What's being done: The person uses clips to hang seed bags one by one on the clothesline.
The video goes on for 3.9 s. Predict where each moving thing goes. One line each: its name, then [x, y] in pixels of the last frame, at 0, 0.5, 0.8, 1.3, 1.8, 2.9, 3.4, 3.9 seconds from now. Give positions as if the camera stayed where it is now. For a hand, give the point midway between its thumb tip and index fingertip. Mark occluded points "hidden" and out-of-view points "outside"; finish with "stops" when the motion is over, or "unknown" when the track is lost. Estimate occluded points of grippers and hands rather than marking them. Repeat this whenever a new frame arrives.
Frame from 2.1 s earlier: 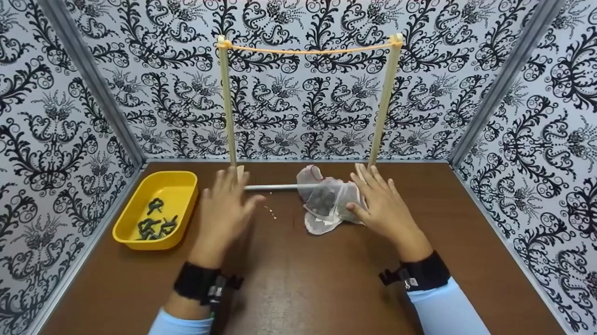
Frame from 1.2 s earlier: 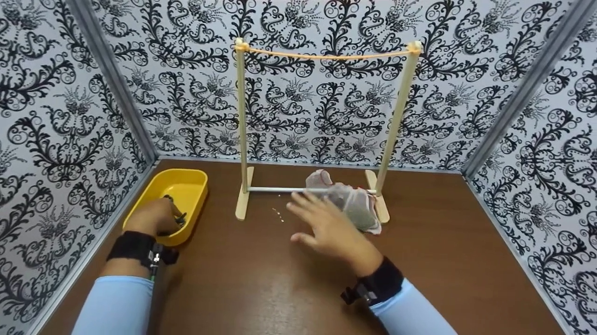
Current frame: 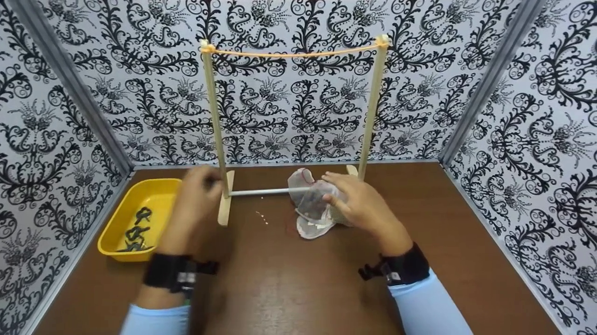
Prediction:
mesh bag of dark seeds: [316, 201] [316, 201] [317, 201] [317, 202] [318, 202] [317, 201] [284, 162] [244, 120]
dark green clip: [211, 181] [315, 190] [322, 195] [322, 195] [334, 189] [337, 189] [332, 190] [329, 172]
left hand: [222, 184] [321, 191] [326, 195] [327, 194] [311, 191] [314, 188] [282, 151] [241, 102]
right hand: [324, 191] [330, 191] [325, 198] [326, 198] [338, 191] [343, 192] [339, 191] [335, 169]

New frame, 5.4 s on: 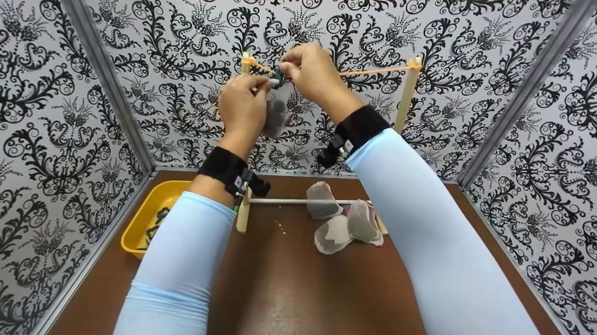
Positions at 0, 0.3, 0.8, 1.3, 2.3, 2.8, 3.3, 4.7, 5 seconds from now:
mesh bag of dark seeds: [275, 113] [275, 115] [280, 123] [291, 126] stops
dark green clip: [277, 75] [278, 82] [281, 96] stops
left hand: [273, 84] [272, 90] [269, 107] [246, 158] unknown
right hand: [282, 71] [283, 77] [324, 107] [339, 186] [271, 268] [274, 266] [285, 252] [345, 198] [345, 202]

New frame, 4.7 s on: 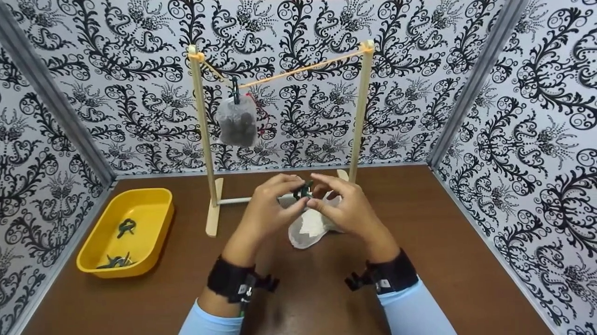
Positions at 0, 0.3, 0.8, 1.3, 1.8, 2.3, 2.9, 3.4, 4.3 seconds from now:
mesh bag of white seeds: [308, 228] [308, 228] [308, 228] [308, 228] [312, 230] [310, 222] [276, 190] [257, 142] [259, 117]
dark green clip: [303, 191] [304, 193] [318, 190] [322, 191] [324, 191] [328, 189] [328, 189] [326, 190] [274, 75]
left hand: [307, 194] [309, 196] [310, 210] [293, 240] [296, 241] [307, 215] [275, 175] [259, 125] [259, 98]
right hand: [312, 191] [311, 196] [320, 192] [327, 187] [328, 186] [333, 182] [333, 182] [332, 182] [282, 65]

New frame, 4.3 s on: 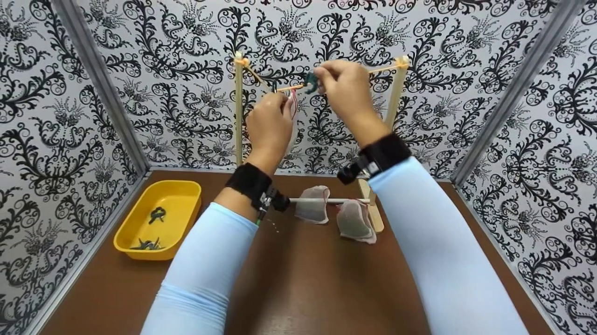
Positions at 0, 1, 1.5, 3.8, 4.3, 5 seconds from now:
mesh bag of white seeds: [293, 121] [296, 134] stops
dark green clip: [311, 83] [298, 98] stops
left hand: [293, 104] [294, 114] [291, 139] unknown
right hand: [319, 74] [303, 96] [319, 131] [270, 246] unknown

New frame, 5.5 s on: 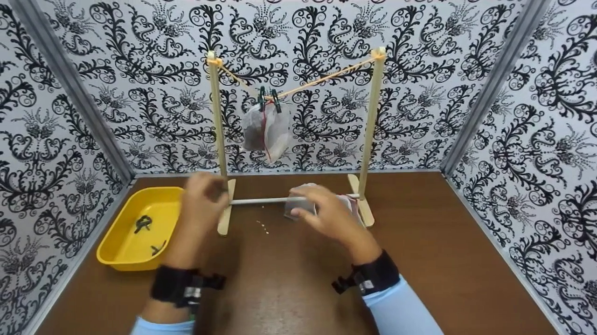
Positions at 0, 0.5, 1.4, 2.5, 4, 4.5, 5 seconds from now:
mesh bag of gray-green seeds: [349, 207] [349, 207] [349, 207] [349, 207] [345, 218] [322, 191] [298, 142]
dark green clip: [217, 189] [288, 188] [317, 185] [339, 175] [343, 170] stops
left hand: [224, 189] [291, 189] [310, 199] [321, 220] [337, 209] [326, 183] [301, 136]
right hand: [292, 204] [306, 193] [317, 184] [345, 176] [355, 174] stops

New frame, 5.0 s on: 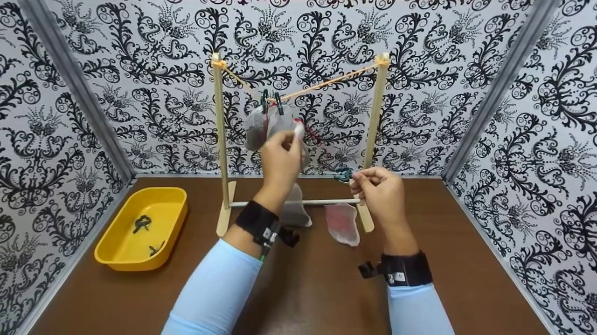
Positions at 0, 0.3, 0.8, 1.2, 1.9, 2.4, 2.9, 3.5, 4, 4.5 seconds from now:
mesh bag of gray-green seeds: [300, 145] [299, 133] [305, 138] [298, 130] [299, 123] [298, 127] [300, 129] [298, 137] stops
dark green clip: [344, 176] [343, 175] [342, 175] [342, 173] [307, 81] [297, 92] [299, 102] [298, 108] stops
left hand: [303, 139] [297, 127] [301, 124] [295, 117] [293, 110] [291, 110] [294, 111] [297, 137] [279, 182] [257, 192]
right hand: [356, 178] [355, 177] [354, 178] [353, 175] [314, 78] [298, 86] [296, 97] [307, 120] [331, 169] [319, 197]

